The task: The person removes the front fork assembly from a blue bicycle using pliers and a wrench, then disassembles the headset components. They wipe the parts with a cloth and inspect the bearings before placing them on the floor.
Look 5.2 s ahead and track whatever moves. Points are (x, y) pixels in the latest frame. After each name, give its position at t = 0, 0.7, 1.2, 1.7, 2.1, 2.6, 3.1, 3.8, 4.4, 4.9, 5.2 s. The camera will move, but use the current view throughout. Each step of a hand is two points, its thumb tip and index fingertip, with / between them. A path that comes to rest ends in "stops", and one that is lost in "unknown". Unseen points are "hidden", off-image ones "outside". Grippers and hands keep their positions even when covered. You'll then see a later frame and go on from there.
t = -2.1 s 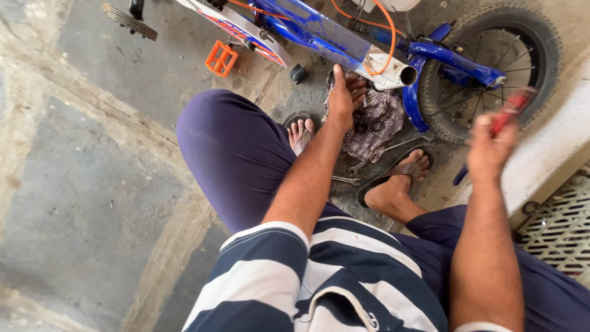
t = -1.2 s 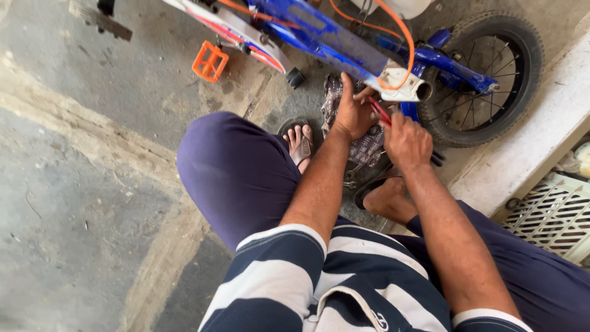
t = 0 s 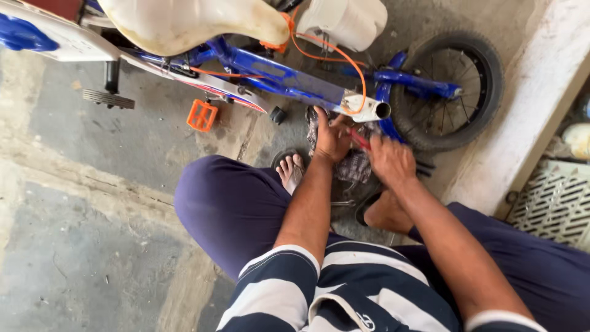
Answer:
red pliers with dark grips: (378, 149) (368, 128) (384, 122) (378, 121) (362, 131) (378, 120) (361, 139) (363, 149) (378, 157) (406, 161) (416, 169)
metal headset cup: hidden hidden hidden hidden hidden hidden hidden hidden (348, 119) (341, 124) (341, 132)
left hand: (312, 104)/(360, 102) (324, 104)/(335, 99) (302, 102)/(334, 101) (300, 104)/(333, 101) (305, 103)/(334, 100) (307, 104)/(335, 100) (312, 103)/(337, 99) (328, 98)/(350, 93) (328, 101)/(354, 99) (352, 129)/(348, 111) (350, 137)/(348, 118)
right hand: (369, 149)/(377, 143) (351, 137)/(367, 118) (357, 131)/(377, 111) (353, 133)/(368, 117) (346, 137)/(360, 118) (353, 134)/(361, 120) (348, 137)/(353, 121) (368, 156)/(369, 136) (375, 164)/(382, 152) (402, 169)/(404, 158) (405, 175)/(404, 159)

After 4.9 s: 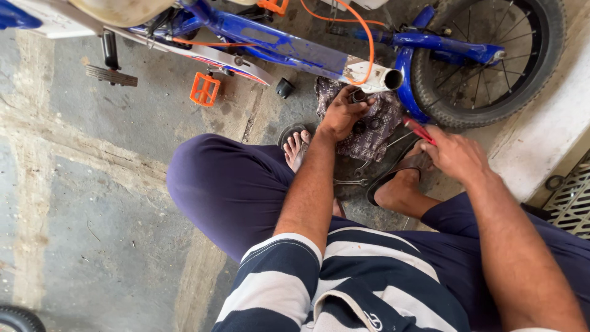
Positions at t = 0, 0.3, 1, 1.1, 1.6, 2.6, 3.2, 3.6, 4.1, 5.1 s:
red pliers with dark grips: (430, 137) (442, 146) (457, 143) stops
metal headset cup: (357, 96) (357, 103) (374, 112) (390, 119) (377, 136) (385, 144) (389, 151) (384, 137) (382, 141) (390, 146)
left hand: (368, 101)/(365, 80) (366, 111)/(365, 89) (385, 125)/(376, 102) (386, 126)/(382, 105) (358, 111)/(377, 125) (376, 124)/(385, 129) (379, 131)/(386, 127) (385, 144)/(386, 105) (381, 145)/(388, 102) (382, 144)/(395, 108)
right hand: (424, 147)/(428, 134) (428, 152)/(428, 134) (399, 117)/(396, 106) (405, 116)/(400, 105) (393, 150)/(404, 123) (415, 139)/(435, 119) (395, 141)/(397, 133) (410, 136)/(411, 133) (397, 136)/(401, 125) (403, 131)/(412, 119)

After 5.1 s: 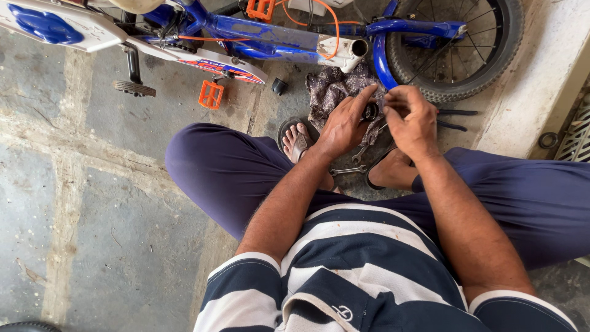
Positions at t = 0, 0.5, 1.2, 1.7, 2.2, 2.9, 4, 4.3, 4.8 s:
purple patterned cloth: (337, 94) (337, 94) (337, 94) (337, 94) (357, 79) (350, 89) (336, 89) (331, 94) (347, 98)
metal headset cup: (370, 112) (369, 111) (346, 104) (345, 121) stops
left hand: (369, 122)/(373, 83) (367, 122)/(371, 80) (350, 116)/(341, 79) (337, 139)/(332, 116) (314, 123)/(313, 124) (318, 117)/(316, 127) (340, 130)/(337, 122) (345, 131)/(343, 125) (338, 120)/(332, 115)
right hand: (386, 106)/(391, 93) (393, 101)/(400, 89) (388, 117)/(389, 104) (362, 157)/(361, 141) (364, 146)/(367, 142) (366, 147)/(369, 143) (351, 99)/(358, 89) (350, 96)/(360, 84) (380, 154)/(373, 146)

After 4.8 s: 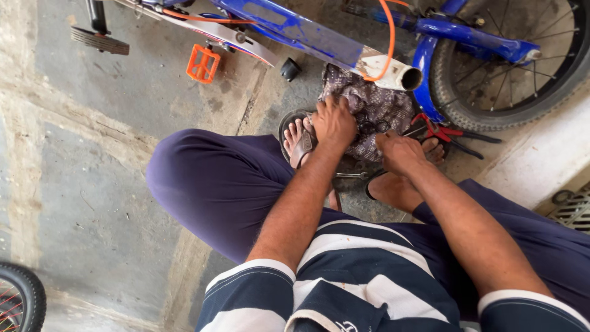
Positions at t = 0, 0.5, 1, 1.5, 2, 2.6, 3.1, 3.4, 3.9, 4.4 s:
purple patterned cloth: (371, 111) (371, 115) (374, 127) (382, 146) (376, 128) (370, 119) stops
left hand: (348, 112)/(343, 102) (347, 100)/(351, 82) (341, 110)/(350, 87) (341, 111)/(353, 90) (326, 123)/(336, 108) (325, 130)/(327, 122) (328, 124)/(327, 117) stops
right hand: (385, 157)/(379, 146) (387, 115)/(386, 98) (380, 135)/(390, 103) (382, 132)/(395, 98) (393, 130)/(395, 106) (368, 125)/(371, 122) (413, 130)/(414, 121) (387, 140)/(394, 125) (387, 135)/(385, 128) (395, 124)/(401, 116)

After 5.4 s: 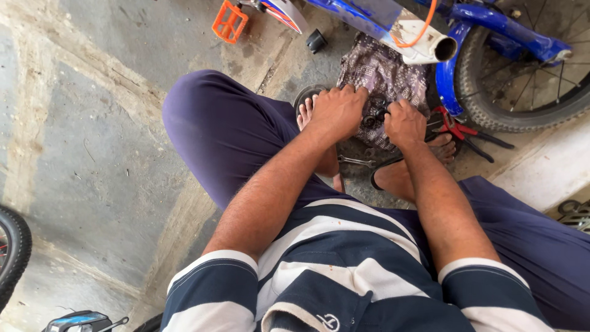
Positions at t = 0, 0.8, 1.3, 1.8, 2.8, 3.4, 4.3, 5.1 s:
metal headset cup: (369, 121) (369, 121) (369, 121) (369, 121) (369, 121) (369, 121) (369, 121) (385, 98)
left hand: (355, 111)/(359, 98) (401, 111)/(410, 96) (406, 107)/(406, 102) (372, 97)/(381, 85) (393, 114)/(398, 108) (388, 114)/(397, 108) (364, 107)/(371, 83) (390, 115)/(405, 87)
right hand: (384, 113)/(389, 108) (415, 124)/(413, 117) (411, 126)/(412, 119) (414, 115)/(412, 109) (402, 109)/(398, 99) (402, 111)/(394, 103) (393, 100)/(389, 95) (416, 106)/(411, 96)

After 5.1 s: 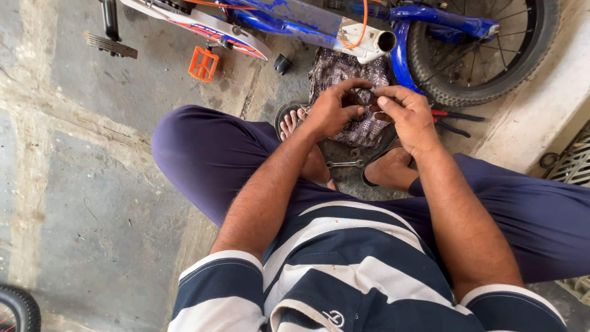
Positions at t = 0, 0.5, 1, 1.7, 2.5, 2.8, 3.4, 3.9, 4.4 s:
metal headset cup: (354, 100) (365, 98) (367, 97) hidden hidden hidden hidden hidden hidden
dark bearing ring: (380, 113) (374, 97) (383, 97) (389, 104) (364, 90) stops
dark bearing ring: hidden hidden hidden hidden hidden (366, 105) (379, 105) (387, 100) (373, 118)
left hand: (362, 113)/(369, 86) (372, 116)/(377, 83) (376, 109)/(381, 81) (331, 117)/(332, 103) (340, 131)/(341, 128) (343, 126)/(343, 122) (342, 117)/(344, 113) (338, 118)/(339, 115) (336, 118)/(335, 117)
right hand: (382, 100)/(376, 92) (381, 100)/(388, 91) (394, 95)/(399, 80) (374, 102)/(377, 97) (348, 115)/(352, 105) (361, 108)/(365, 103) (388, 109)/(386, 102) (380, 112)/(386, 96) (363, 120)/(364, 112)

